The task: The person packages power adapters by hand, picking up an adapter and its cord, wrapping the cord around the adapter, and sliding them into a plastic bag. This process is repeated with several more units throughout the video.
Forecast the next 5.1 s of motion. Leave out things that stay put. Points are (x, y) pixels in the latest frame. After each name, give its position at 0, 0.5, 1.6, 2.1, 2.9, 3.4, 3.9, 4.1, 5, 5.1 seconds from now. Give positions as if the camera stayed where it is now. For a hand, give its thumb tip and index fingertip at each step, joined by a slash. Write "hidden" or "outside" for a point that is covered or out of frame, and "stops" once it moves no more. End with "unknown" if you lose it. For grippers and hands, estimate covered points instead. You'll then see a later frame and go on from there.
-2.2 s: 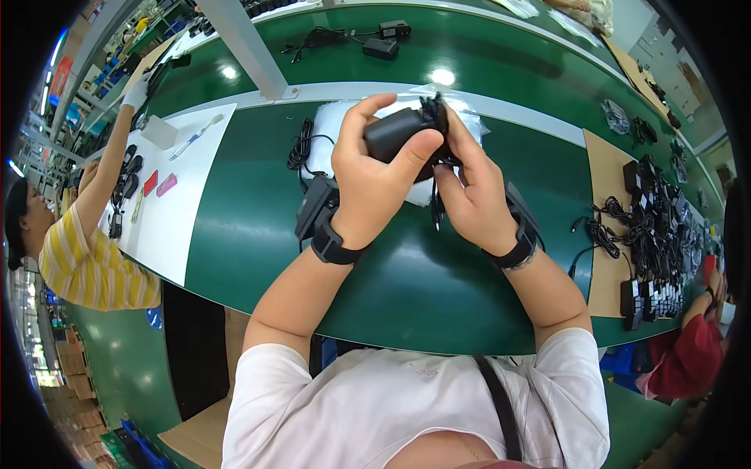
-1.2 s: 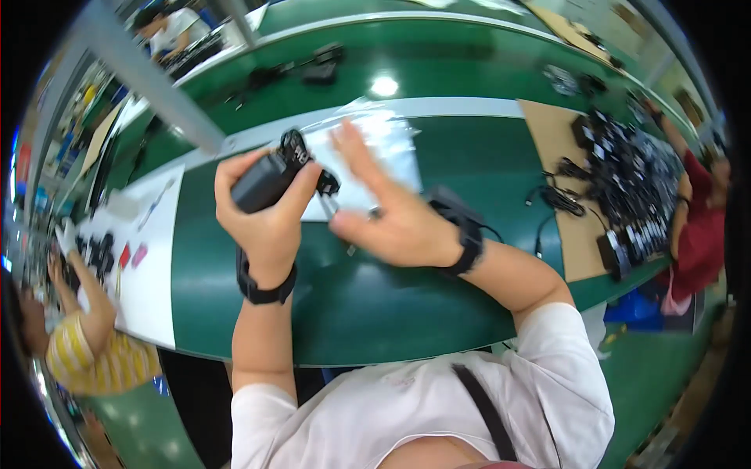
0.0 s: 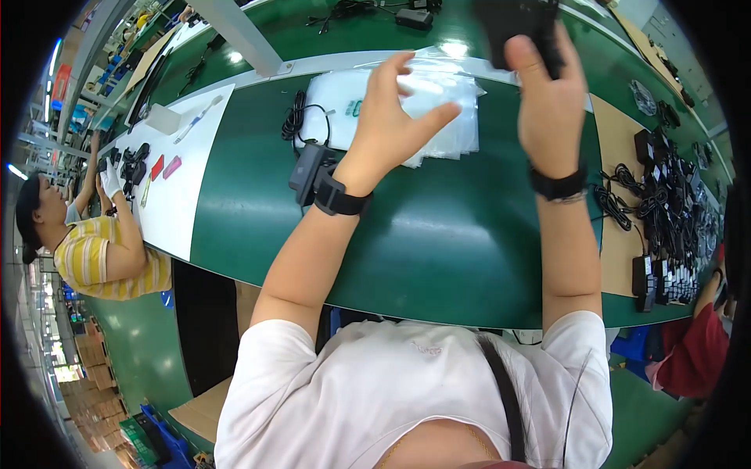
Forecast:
black power adapter with cord: (519, 29) (591, 43) (384, 132) (383, 148) (411, 115) (406, 113) (402, 122) (376, 123) (380, 117) (392, 112)
clear plastic bag: hidden (415, 112) (363, 118) (322, 120) (393, 102) (384, 91) (396, 94) (376, 113) (399, 130) (404, 124)
left hand: (454, 109)/(413, 60) (404, 113)/(390, 114) (353, 97)/(354, 116) (350, 105)/(347, 115) (402, 141)/(392, 139) (388, 144)/(381, 132) (398, 134)/(394, 126) (413, 143)/(410, 139) (370, 103)/(389, 86) (356, 99)/(385, 99)
right hand: (513, 40)/(527, 11) (601, 31)/(602, 8) (403, 150)/(389, 105) (410, 157)/(380, 121) (403, 129)/(402, 98) (422, 106)/(414, 113) (408, 142)/(411, 93) (405, 153)/(393, 115) (389, 142)/(390, 91) (392, 134)/(398, 87)

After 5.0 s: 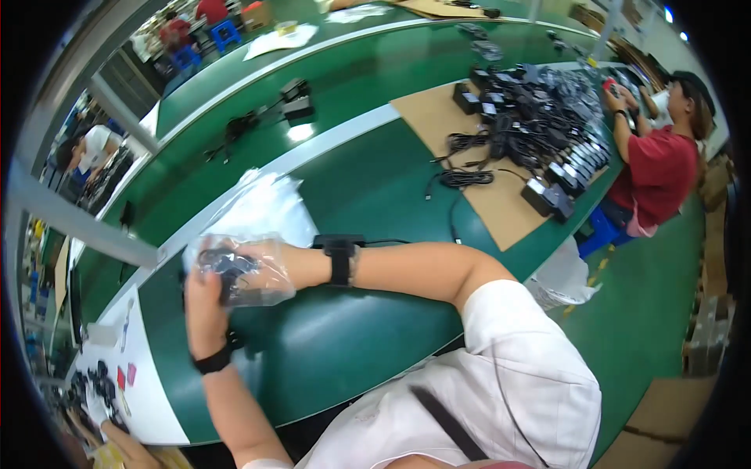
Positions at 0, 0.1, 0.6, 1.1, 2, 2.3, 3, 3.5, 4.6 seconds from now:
black power adapter with cord: (225, 270) (238, 256) (238, 256) (236, 268) (208, 283) (213, 286) (248, 285) (255, 276) (231, 147)
clear plastic bag: (243, 270) (252, 258) (252, 252) (244, 262) (221, 274) (218, 267) (250, 272) (251, 276) (230, 145)
left hand: (207, 270)/(220, 241) (209, 262)/(229, 247) (200, 272)/(190, 262) (210, 290)/(226, 260) (206, 284)/(199, 269) (213, 285)/(207, 268) (238, 275)/(229, 263) (222, 271)/(230, 265) (180, 289)/(173, 296)
right hand: (243, 283)/(221, 245) (244, 273)/(225, 237) (253, 256)/(237, 227) (244, 278)/(236, 237) (255, 278)/(244, 265) (255, 205)/(249, 188) (245, 271)/(244, 263) (256, 243)/(249, 254) (231, 166)/(235, 161)

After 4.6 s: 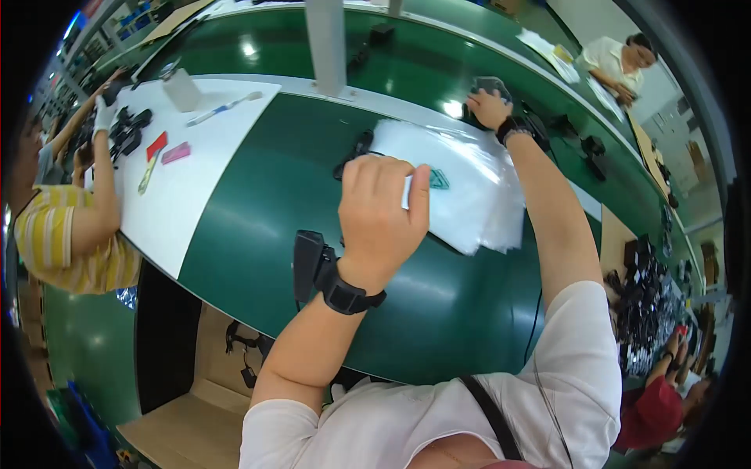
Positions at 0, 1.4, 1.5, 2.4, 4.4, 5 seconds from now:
black power adapter with cord: (488, 94) (630, 234) stops
clear plastic bag: (488, 91) (630, 234) stops
black power adapter with cord: hidden (622, 232) (565, 247) (518, 270) (517, 306) (539, 288)
left hand: (424, 170)/(411, 167) (557, 255)/(556, 254) (566, 233)/(584, 226) (538, 287)/(525, 262) (543, 333)/(561, 279) (559, 303)/(553, 252)
right hand: (468, 103)/(469, 101) (645, 258)/(650, 233) (601, 285)/(607, 256) (556, 269)/(554, 240) (547, 276)/(526, 266) (541, 313)/(546, 264)

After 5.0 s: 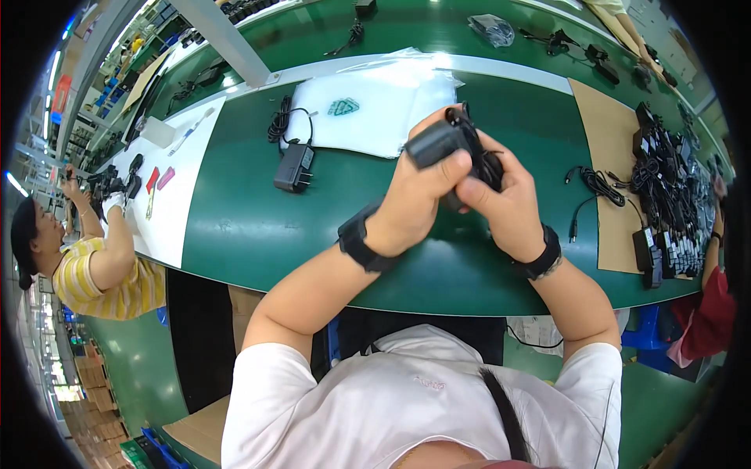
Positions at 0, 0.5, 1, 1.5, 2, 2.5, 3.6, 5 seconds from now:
black power adapter with cord: (452, 152) (533, 103) (538, 106) (467, 106) (448, 159) (462, 127) (421, 129) (386, 120)
clear plastic bag: hidden (412, 105) (390, 117) (426, 183) (386, 162) (442, 127) (441, 145) (429, 111)
left hand: (464, 152)/(461, 112) (404, 115)/(401, 112) (381, 97)/(375, 103) (447, 152)/(425, 155) (407, 116)/(407, 123) (446, 150)/(435, 145) (394, 104)/(403, 95) (404, 127)/(403, 108)
right hand: (463, 180)/(467, 131) (537, 110)/(548, 89) (534, 109)/(542, 89) (486, 110)/(474, 103) (454, 179)/(449, 132) (461, 143)/(468, 116) (419, 147)/(429, 111) (511, 103)/(509, 81)

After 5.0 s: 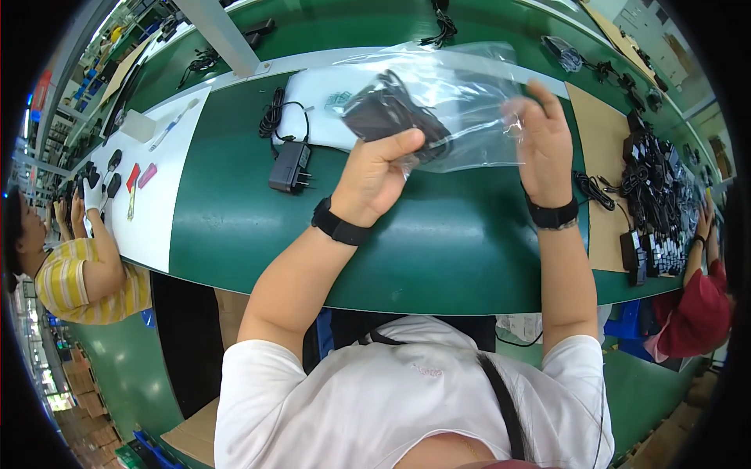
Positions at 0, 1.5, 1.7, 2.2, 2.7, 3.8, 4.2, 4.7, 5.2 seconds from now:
black power adapter with cord: (391, 120) (392, 172) (381, 162) (376, 2) (467, 17) stops
clear plastic bag: (434, 111) (402, 153) (378, 142) (370, 4) (467, 17) stops
black power adapter with cord: hidden hidden hidden hidden hidden (699, 92) (422, 73) (380, 103) (394, 128)
left hand: (416, 131)/(414, 110) (413, 112)/(411, 132) (403, 118)/(395, 129) (336, 103)/(326, 98) (343, 119)/(340, 121) (374, 128)/(371, 121) (414, 36)/(430, 29) (393, 80)/(382, 73) (410, 115)/(398, 108)
right hand: (524, 115)/(521, 90) (466, 139)/(448, 119) (452, 137)/(445, 112) (415, 19)/(408, 6) (507, 53)/(508, 41) unknown

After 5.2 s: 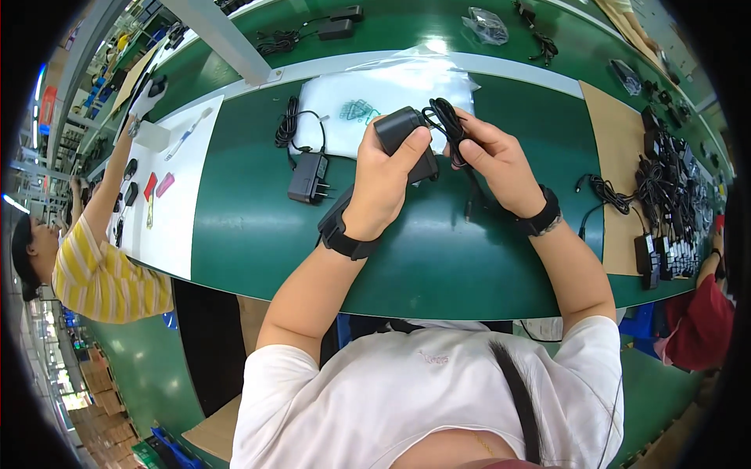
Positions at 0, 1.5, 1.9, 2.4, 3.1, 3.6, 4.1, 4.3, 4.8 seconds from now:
black power adapter with cord: (408, 141) (368, 157) (412, 153) (426, 160) (492, 144) (532, 128) (500, 115) (503, 121) (450, 173)
clear plastic bag: hidden hidden hidden hidden hidden (415, 119) (443, 145) (441, 135) (418, 116)
left hand: (424, 128)/(411, 119) (418, 153)/(372, 127) (442, 157)/(411, 141) (453, 168)/(426, 148) (466, 147)/(428, 105) (412, 138)/(399, 142) (465, 167)/(434, 164) (458, 157)/(429, 163) (447, 134)/(437, 140)
right hand: (466, 140)/(449, 111) (461, 156)/(438, 166) (457, 155)/(443, 130) (470, 151)/(427, 152) (502, 158)/(488, 145) (536, 135)/(524, 130) (525, 123)/(494, 120) (504, 128)/(492, 115) (458, 190)/(454, 149)

